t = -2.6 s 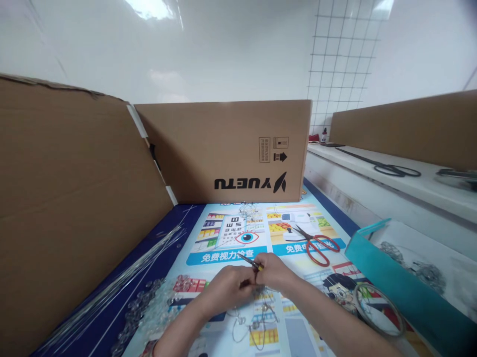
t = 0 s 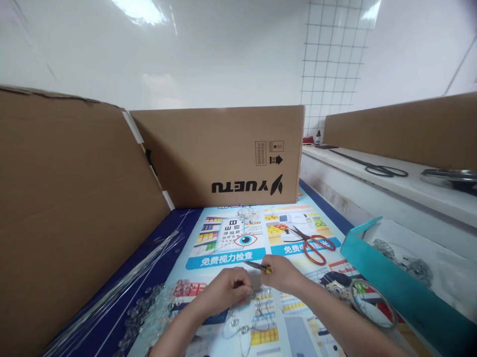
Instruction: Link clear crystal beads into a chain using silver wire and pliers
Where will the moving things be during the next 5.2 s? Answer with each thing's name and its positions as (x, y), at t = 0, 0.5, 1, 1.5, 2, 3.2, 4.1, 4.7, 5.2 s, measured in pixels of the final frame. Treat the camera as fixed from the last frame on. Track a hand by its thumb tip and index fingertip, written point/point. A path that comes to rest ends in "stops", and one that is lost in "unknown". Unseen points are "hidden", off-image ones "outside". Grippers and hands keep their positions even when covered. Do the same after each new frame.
needle-nose pliers with yellow-black handles: (263, 268) (276, 295) (271, 299) (272, 298) (274, 296) (270, 275) (272, 284) stops
crystal bead and silver wire chain: (248, 317) (247, 319) (244, 319) (244, 319) (246, 319) (247, 307) stops
left hand: (251, 288)/(249, 296) (248, 290)/(247, 296) (247, 290)/(247, 295) (247, 289)/(249, 293) (251, 289)/(249, 294) (248, 275)/(247, 281) (249, 276)/(249, 282) (249, 277)/(249, 283) (247, 274)/(248, 279)
right hand: (266, 279)/(265, 275) (284, 302)/(286, 302) (280, 303)/(283, 304) (278, 302)/(281, 302) (279, 301)/(282, 301) (275, 276)/(277, 278) (276, 286)/(277, 285) stops

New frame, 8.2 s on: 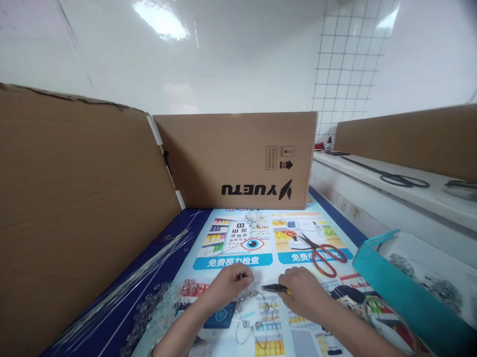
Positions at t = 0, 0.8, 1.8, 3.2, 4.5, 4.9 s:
needle-nose pliers with yellow-black handles: (280, 289) (278, 296) (288, 300) (285, 308) (299, 310) (302, 299)
right hand: (282, 292)/(285, 292) (287, 304)/(286, 304) (297, 312)/(289, 304) (299, 310)/(296, 312) (317, 309)/(314, 316) (316, 300)/(318, 301)

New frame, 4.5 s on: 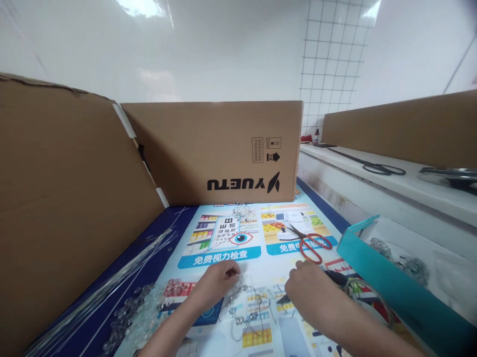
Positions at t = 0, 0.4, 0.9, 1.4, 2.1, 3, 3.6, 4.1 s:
needle-nose pliers with yellow-black handles: (285, 298) (289, 287) (296, 286) (295, 285) (290, 280) (299, 283) (293, 282) (288, 301)
crystal bead and silver wire chain: (247, 309) (247, 309) (247, 309) (247, 309) (259, 309) (246, 298) (248, 297) (258, 310)
left hand: (236, 276)/(238, 278) (236, 274)/(239, 272) (235, 269)/(239, 273) (237, 268)/(240, 274) (259, 296)/(263, 288) (267, 319)/(268, 321) (258, 304)/(261, 308) (260, 312)/(260, 318)
right hand: (302, 296)/(299, 303) (302, 287)/(303, 288) (302, 289)/(308, 283) (305, 285)/(308, 285) (297, 285)/(303, 281) (308, 287)/(312, 282) (303, 285)/(305, 280) (297, 302)/(298, 296)

